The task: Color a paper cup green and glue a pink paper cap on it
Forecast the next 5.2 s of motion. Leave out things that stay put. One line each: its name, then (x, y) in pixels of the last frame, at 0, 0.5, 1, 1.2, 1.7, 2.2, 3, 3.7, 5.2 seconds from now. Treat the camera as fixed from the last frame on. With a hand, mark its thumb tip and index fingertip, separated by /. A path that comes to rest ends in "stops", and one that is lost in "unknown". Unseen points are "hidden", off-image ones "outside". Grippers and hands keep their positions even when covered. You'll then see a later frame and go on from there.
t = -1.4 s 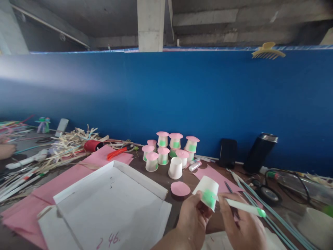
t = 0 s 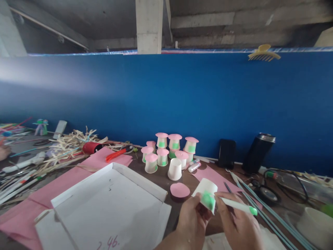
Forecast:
white marker with green end: (237, 205) (235, 204) (233, 205) (228, 206) (242, 209) (239, 211) (234, 205) (232, 206) (237, 206)
left hand: (201, 192)/(203, 193) (201, 192)/(203, 194) (199, 192)/(202, 193) (199, 191)/(202, 192) (197, 189)/(200, 190) (200, 192)/(204, 192) (204, 193)/(207, 193) (202, 192)/(205, 194) (205, 194)/(210, 196)
right hand: (220, 201)/(217, 197) (218, 202)/(215, 199) (216, 203)/(213, 199) (215, 205)/(211, 201) (222, 203)/(217, 198) (222, 204)/(217, 194) (220, 200)/(215, 195) (217, 202)/(213, 197) (221, 200)/(217, 193)

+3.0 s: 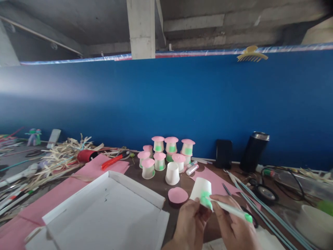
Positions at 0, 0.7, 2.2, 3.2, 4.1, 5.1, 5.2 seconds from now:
white marker with green end: (231, 209) (229, 209) (234, 209) (231, 208) (231, 207) (240, 209) (239, 209)
left hand: (200, 197)/(204, 197) (199, 196)/(203, 199) (202, 198)/(206, 200) (203, 200)/(210, 204) (203, 199)/(209, 205) (200, 200)/(200, 201) (200, 200)/(201, 201)
right hand: (216, 204)/(212, 199) (214, 207)/(210, 201) (217, 204)/(213, 196) (217, 203)/(211, 196) (216, 202)/(211, 197) (223, 205)/(219, 198) (222, 205)/(218, 198)

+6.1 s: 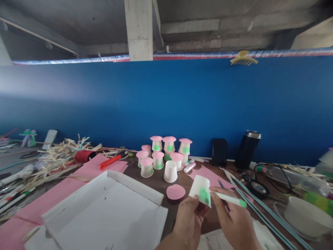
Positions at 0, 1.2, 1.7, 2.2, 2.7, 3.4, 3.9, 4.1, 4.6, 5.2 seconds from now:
white marker with green end: (228, 199) (224, 197) (221, 198) (229, 199) (232, 203) (228, 200) (227, 200) stops

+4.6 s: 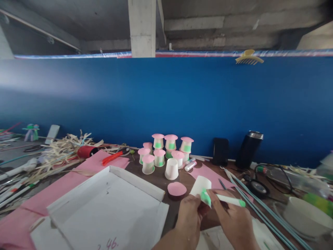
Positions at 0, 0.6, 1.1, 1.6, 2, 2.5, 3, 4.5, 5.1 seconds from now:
white marker with green end: (226, 199) (227, 198) (240, 200) (233, 197) (231, 197) (230, 197) (237, 199) (230, 195) (241, 201)
left hand: (202, 193)/(204, 195) (202, 193)/(205, 197) (203, 192)/(205, 196) (204, 193)/(209, 198) (205, 193)/(208, 201) (205, 193)/(208, 200) (202, 194)/(205, 196) (205, 195)/(208, 198) (201, 195)/(204, 196)
right hand: (212, 193)/(210, 193) (211, 193)/(211, 194) (220, 191)/(218, 191) (216, 191)/(215, 190) (215, 191)/(213, 192) (214, 191)/(212, 191) (219, 191)/(216, 191) (214, 190)/(213, 192) (221, 193)/(220, 193)

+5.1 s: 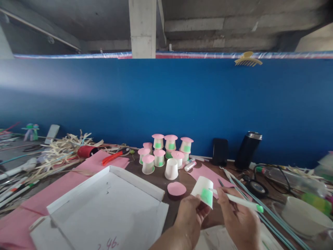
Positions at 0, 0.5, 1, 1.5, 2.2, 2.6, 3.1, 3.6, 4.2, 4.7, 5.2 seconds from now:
white marker with green end: (239, 200) (229, 195) (230, 196) (229, 195) (228, 196) (227, 195) (235, 200) (231, 199) (228, 197) (228, 199) (229, 196)
right hand: (220, 193)/(219, 192) (214, 192)/(214, 193) (215, 192)/(214, 192) (213, 191)/(213, 193) (212, 192)/(212, 193) (211, 192)/(211, 194) (217, 192)/(217, 190) (215, 193)/(216, 196) (214, 191)/(215, 196) (212, 193)/(214, 199) (214, 192)/(215, 193)

